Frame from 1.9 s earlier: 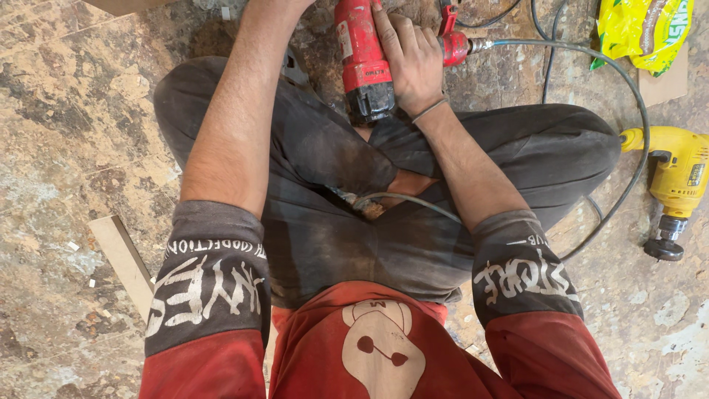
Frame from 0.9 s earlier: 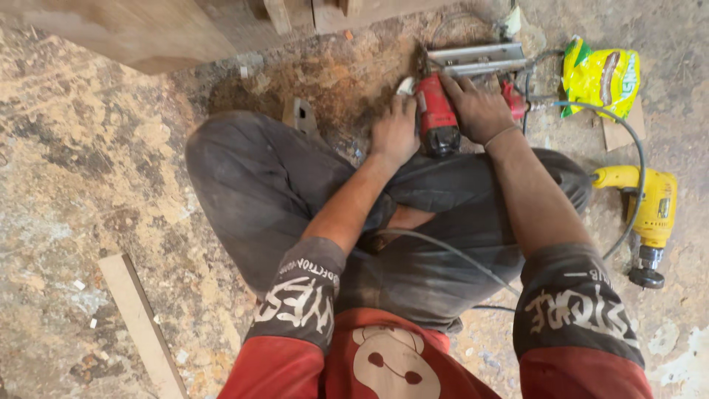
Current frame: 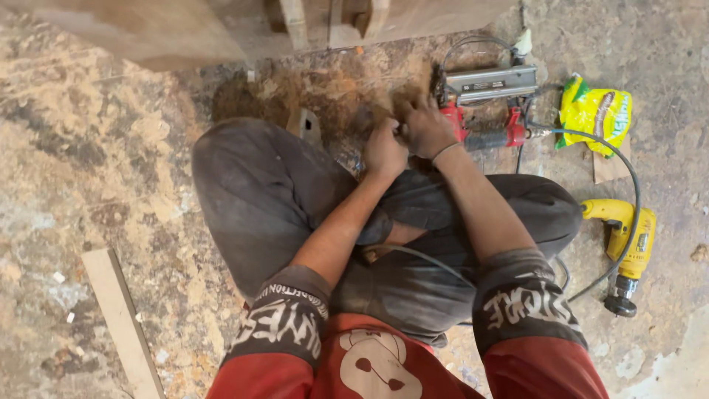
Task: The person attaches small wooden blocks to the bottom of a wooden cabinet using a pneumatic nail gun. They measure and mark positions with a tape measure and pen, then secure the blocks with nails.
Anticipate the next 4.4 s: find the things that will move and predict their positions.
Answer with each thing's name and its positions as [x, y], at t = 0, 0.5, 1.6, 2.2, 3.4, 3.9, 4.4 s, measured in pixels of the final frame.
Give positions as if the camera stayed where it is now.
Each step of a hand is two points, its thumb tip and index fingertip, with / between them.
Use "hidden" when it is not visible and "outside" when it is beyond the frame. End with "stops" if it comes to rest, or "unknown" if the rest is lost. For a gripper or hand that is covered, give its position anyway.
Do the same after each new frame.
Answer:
blue tape measure: [399, 131] [398, 151] [372, 121] [373, 80] hidden hidden hidden
left hand: [401, 132]/[395, 118] [407, 149]/[398, 136] [356, 118]/[371, 125] [378, 90]/[367, 81] unknown
right hand: [399, 129]/[399, 111] [403, 152]/[408, 138] [365, 152]/[370, 144] [374, 96]/[374, 69] unknown

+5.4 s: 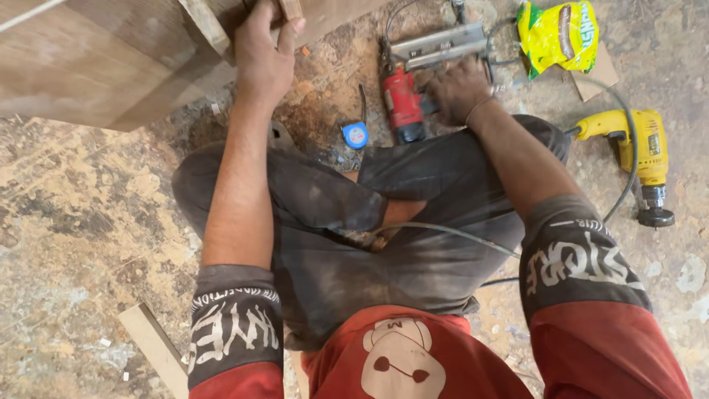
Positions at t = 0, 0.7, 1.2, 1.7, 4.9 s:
red pneumatic nail gun: [427, 80] [441, 50] [356, 58] [355, 60] [380, 69]
left hand: [301, 20]/[293, 9] [300, 24]/[287, 16] [292, 23]/[290, 20] [287, 29]/[284, 29] unknown
right hand: [436, 113]/[433, 78] [443, 87]/[446, 64] [360, 86]/[350, 38] [358, 89]/[351, 48] [389, 99]/[390, 80]

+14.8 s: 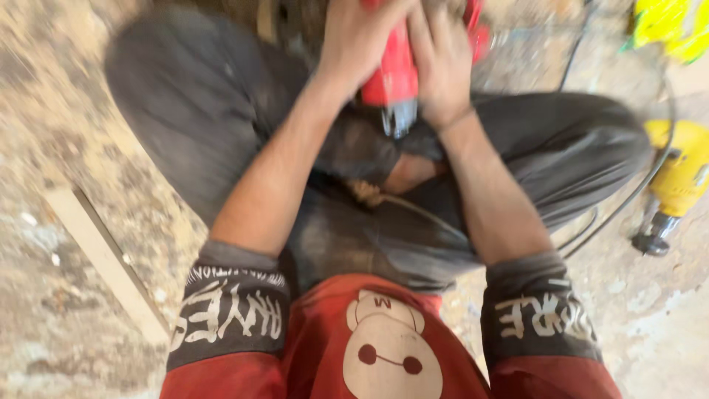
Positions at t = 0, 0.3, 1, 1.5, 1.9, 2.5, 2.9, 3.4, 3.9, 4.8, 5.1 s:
red pneumatic nail gun: [399, 61] [440, 38] outside outside outside outside outside outside outside outside outside
right hand: [414, 48]/[414, 10] [433, 60]/outside outside [442, 0]/outside [445, 4]/outside outside [422, 15]/outside outside outside [437, 30]/outside [421, 8]/outside

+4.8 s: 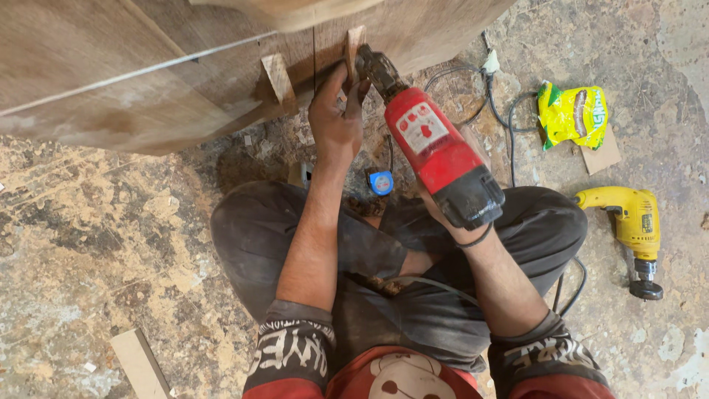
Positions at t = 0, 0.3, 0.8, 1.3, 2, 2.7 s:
red pneumatic nail gun: [429, 137] [424, 144] [411, 141] [472, 130] [443, 158] [441, 150]
left hand: [363, 86]/[354, 60] [361, 83]/[353, 59] [360, 89]/[352, 60] [359, 78]/[350, 58] [354, 70]/[338, 51] [417, 252]/[412, 231]
right hand: [420, 173]/[422, 154] [407, 166]/[411, 147] [401, 171]/[417, 136] [456, 153]/[460, 140] [449, 165]/[440, 141] [439, 163]/[437, 138]

